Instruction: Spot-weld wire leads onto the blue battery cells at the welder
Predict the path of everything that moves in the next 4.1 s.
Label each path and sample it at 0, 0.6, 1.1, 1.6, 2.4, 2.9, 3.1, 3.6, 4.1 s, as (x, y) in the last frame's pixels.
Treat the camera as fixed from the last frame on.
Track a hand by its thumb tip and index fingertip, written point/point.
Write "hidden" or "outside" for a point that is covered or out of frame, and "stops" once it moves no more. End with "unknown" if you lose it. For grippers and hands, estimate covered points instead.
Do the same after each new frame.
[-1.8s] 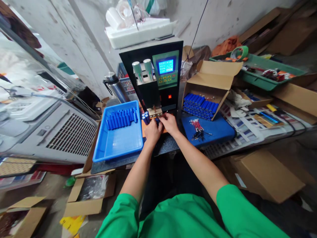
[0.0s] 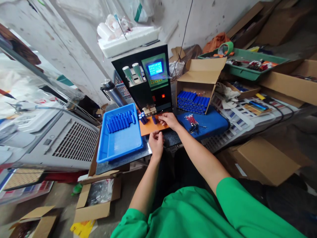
thin wire lead: hidden (164, 130) (159, 129) (157, 127) (158, 120) (158, 118) (158, 117) (157, 117) (154, 117)
left hand: (162, 131)/(160, 132) (166, 130)/(165, 130) (161, 128)/(159, 131) (159, 128)/(158, 131) (156, 127)/(156, 120) (155, 121)/(154, 120) stops
right hand: (157, 116)/(160, 120) (157, 115)/(160, 118) (157, 122)/(158, 124) (156, 126)/(157, 127) (159, 117)/(162, 120) (159, 116)/(162, 120) (159, 116)/(162, 119) (158, 115)/(162, 119) (154, 114)/(155, 117)

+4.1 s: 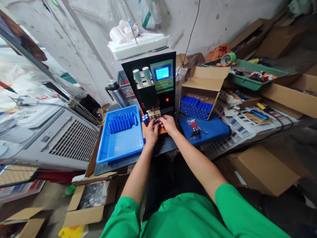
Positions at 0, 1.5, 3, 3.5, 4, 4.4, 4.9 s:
blue battery cell: (156, 122) (156, 122) (162, 123) (194, 108) (198, 102) stops
right hand: (158, 116)/(159, 120) (158, 118)/(158, 120) (158, 122)/(159, 126) (192, 110)/(193, 106) (197, 101)/(199, 98) (194, 101)/(197, 102) (191, 103)/(193, 109)

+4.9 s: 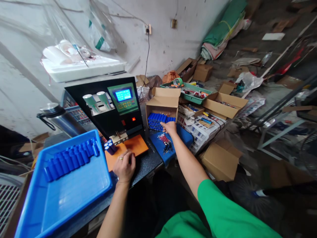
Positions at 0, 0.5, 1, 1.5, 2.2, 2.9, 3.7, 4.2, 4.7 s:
blue battery cell: hidden hidden hidden hidden hidden (113, 158) (113, 158) (111, 153) (125, 155)
thin wire leads: hidden hidden hidden hidden hidden (154, 151) (138, 162) (145, 160) (147, 155)
left hand: (133, 154)/(132, 153) (133, 154)/(132, 152) (134, 154)/(133, 153) (134, 154)/(133, 152) (134, 154)/(133, 152) (154, 158)/(153, 154) (136, 161)/(135, 163) (114, 153)/(110, 156) (130, 151)/(128, 150)
right hand: (160, 122)/(163, 127) (164, 122)/(162, 120) (168, 122)/(166, 119) (165, 132)/(166, 136) unknown

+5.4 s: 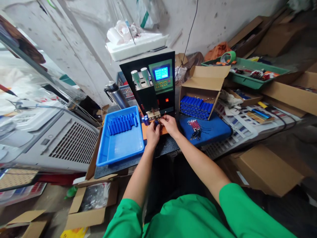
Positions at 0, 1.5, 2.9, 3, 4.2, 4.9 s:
blue battery cell: (156, 122) (156, 123) (157, 123) (159, 124) (159, 124) (161, 133)
thin wire leads: (159, 120) (158, 119) (161, 121) (162, 121) (161, 128) (165, 130)
left hand: (158, 124)/(158, 122) (158, 125)/(158, 121) (159, 125)/(158, 122) (156, 127)/(155, 124) (159, 129)/(159, 131) (166, 137)/(165, 129)
right hand: (160, 118)/(160, 121) (157, 118)/(158, 121) (162, 120)/(166, 126) (162, 120)/(166, 125) (160, 127)/(162, 127) (163, 128)/(168, 130)

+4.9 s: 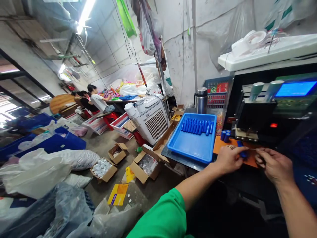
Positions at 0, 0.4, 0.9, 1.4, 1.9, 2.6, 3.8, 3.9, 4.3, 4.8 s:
blue battery cell: (242, 149) (242, 149) (242, 139) (241, 135) (242, 136) (242, 136) (241, 136) (243, 136) (242, 137) (248, 139)
thin wire leads: (253, 150) (252, 149) (252, 139) (250, 134) (247, 134) (247, 134) hidden hidden hidden hidden
left hand: (245, 158)/(248, 149) (246, 150)/(243, 148) (241, 141)/(242, 140) (242, 139)/(241, 137) (241, 139)/(241, 136) (240, 139)/(241, 135) (244, 139)/(244, 138) (245, 139)/(244, 139) (243, 140)/(244, 138) (241, 142)/(242, 137)
right hand: (252, 147)/(257, 153) (251, 145)/(256, 151) (255, 138)/(257, 143) (251, 131)/(254, 139) (246, 133)/(247, 137) (246, 133)/(247, 136) (275, 142)/(272, 150) (277, 145)/(274, 152) (269, 148)/(265, 151) (250, 141)/(249, 137)

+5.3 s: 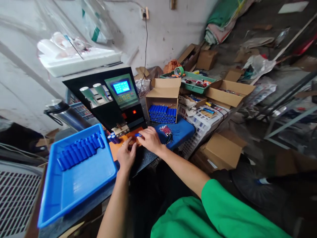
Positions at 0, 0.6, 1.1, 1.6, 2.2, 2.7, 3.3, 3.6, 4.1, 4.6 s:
blue battery cell: (138, 136) (168, 113) (169, 111) hidden hidden hidden hidden hidden hidden hidden
thin wire leads: hidden hidden hidden hidden hidden (162, 129) (157, 127) (147, 147) (140, 151) (137, 147)
left hand: (135, 143)/(131, 138) (136, 142)/(134, 140) (137, 143)/(135, 140) (137, 143)/(135, 140) (137, 143)/(135, 140) (137, 143)/(136, 140) (139, 144)/(138, 142) (150, 150)/(149, 148) (140, 153)/(140, 156) (124, 150)/(121, 150)
right hand: (138, 135)/(138, 134) (167, 114)/(165, 113) (171, 114)/(167, 110) (170, 123)/(168, 123) (165, 124)/(165, 127) (164, 126)/(163, 127) (154, 122)/(157, 123) (142, 135)/(145, 137) (139, 147)/(139, 146) (139, 146)/(141, 147)

